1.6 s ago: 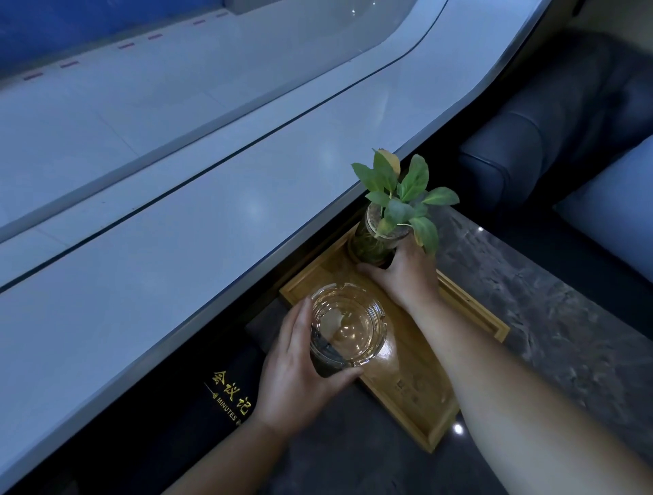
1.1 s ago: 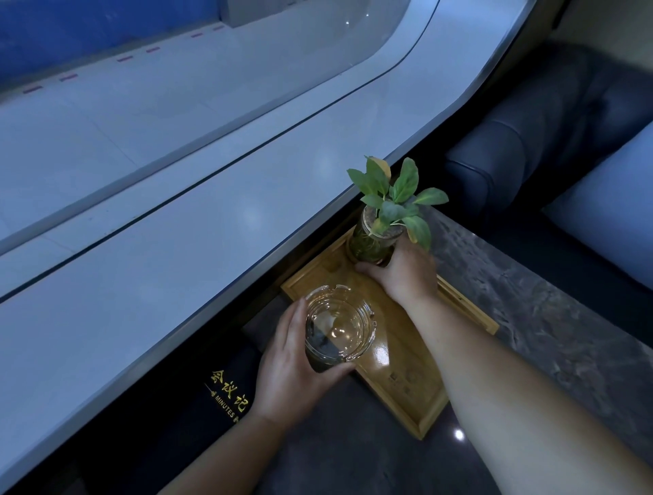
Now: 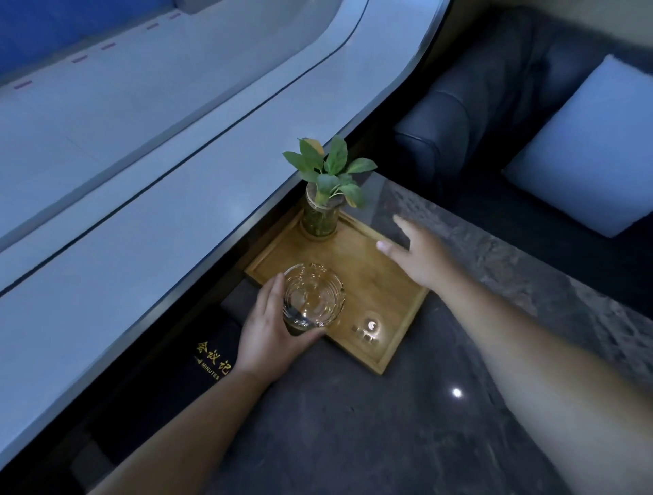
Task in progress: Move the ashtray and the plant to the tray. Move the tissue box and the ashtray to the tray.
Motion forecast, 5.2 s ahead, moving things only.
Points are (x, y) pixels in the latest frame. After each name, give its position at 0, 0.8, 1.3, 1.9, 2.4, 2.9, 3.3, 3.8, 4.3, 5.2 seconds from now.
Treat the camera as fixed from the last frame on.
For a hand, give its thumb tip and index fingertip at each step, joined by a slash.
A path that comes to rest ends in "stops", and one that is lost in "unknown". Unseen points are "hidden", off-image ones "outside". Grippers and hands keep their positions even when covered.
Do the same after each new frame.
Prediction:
glass ashtray: (311, 296) (371, 313) stops
left hand: (323, 330)/(281, 272) (381, 350)/(341, 286) (380, 355)/(338, 296) (346, 390)/(317, 353) (345, 396)/(318, 356) (345, 399)/(319, 359) (346, 398)/(320, 358) (346, 397)/(321, 357) (344, 392)/(323, 351) outside
right hand: (380, 242)/(396, 214) (432, 343)/(434, 327) (430, 333)/(431, 320) (419, 287)/(418, 276) (316, 238)/(341, 211) (311, 241)/(334, 212) (312, 238)/(338, 210) (313, 240)/(336, 208) (431, 349)/(439, 325) outside

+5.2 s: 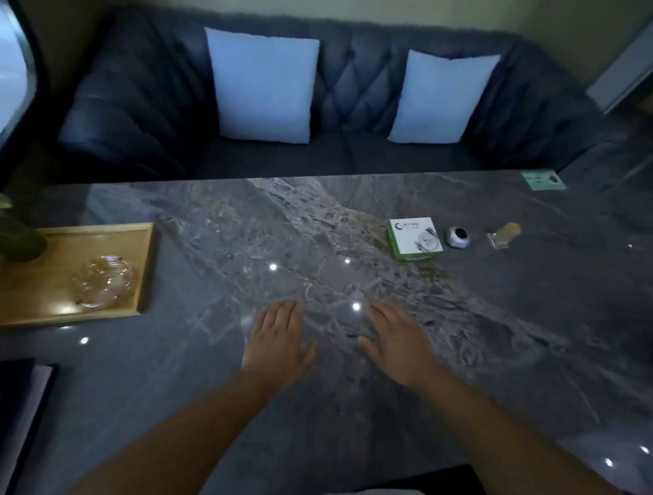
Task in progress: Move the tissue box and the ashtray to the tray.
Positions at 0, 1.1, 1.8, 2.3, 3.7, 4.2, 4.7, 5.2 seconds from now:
white and green tissue box: (414, 238) (414, 238) (418, 237) (421, 237) (17, 333) outside (2, 287) (10, 283)
small silver device with black top: (458, 237) (458, 237) (459, 235) (458, 230) (133, 290) (93, 273) (90, 249) (79, 245)
left hand: (314, 344)/(297, 304) (439, 262)/(414, 226) (419, 260)/(404, 222) (420, 261)/(402, 221) (33, 369)/(9, 304) outside (10, 318)/(3, 262) outside/(34, 276)
right hand: (363, 340)/(371, 309) (469, 253)/(473, 234) (458, 245)/(457, 225) (458, 241)/(455, 223) (141, 302)/(148, 268) (109, 286)/(113, 260) (105, 261)/(111, 237) (95, 256)/(99, 233)

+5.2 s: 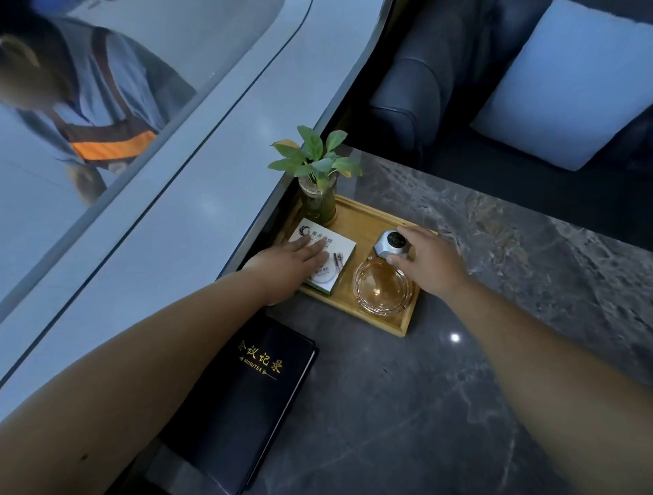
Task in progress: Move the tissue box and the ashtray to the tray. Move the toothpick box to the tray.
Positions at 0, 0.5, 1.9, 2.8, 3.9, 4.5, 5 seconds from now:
small silver device with black top: (392, 244) (368, 227) (411, 243) stops
left hand: (291, 272)/(327, 248) (321, 286)/(317, 252) (337, 284)/(318, 247) (531, 439)/(525, 370) outside outside outside
right hand: (390, 257)/(396, 229) (366, 239)/(371, 211) (407, 263)/(421, 234) (592, 461)/(617, 413) outside outside outside

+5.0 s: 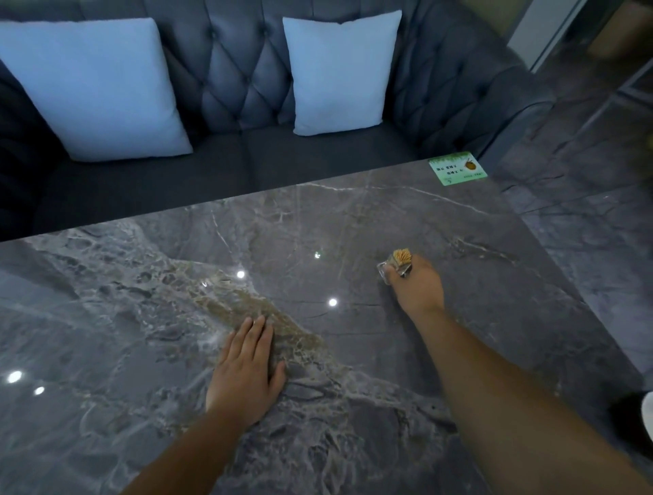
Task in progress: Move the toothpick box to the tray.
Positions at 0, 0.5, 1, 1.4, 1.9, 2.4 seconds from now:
clear toothpick box: (396, 265) (373, 257) (209, 311) outside outside outside
left hand: (282, 362)/(267, 327) (251, 361)/(237, 314) (66, 457)/(36, 409) outside outside outside
right hand: (386, 266)/(398, 268) (366, 263)/(377, 251) (198, 331)/(215, 306) outside outside outside

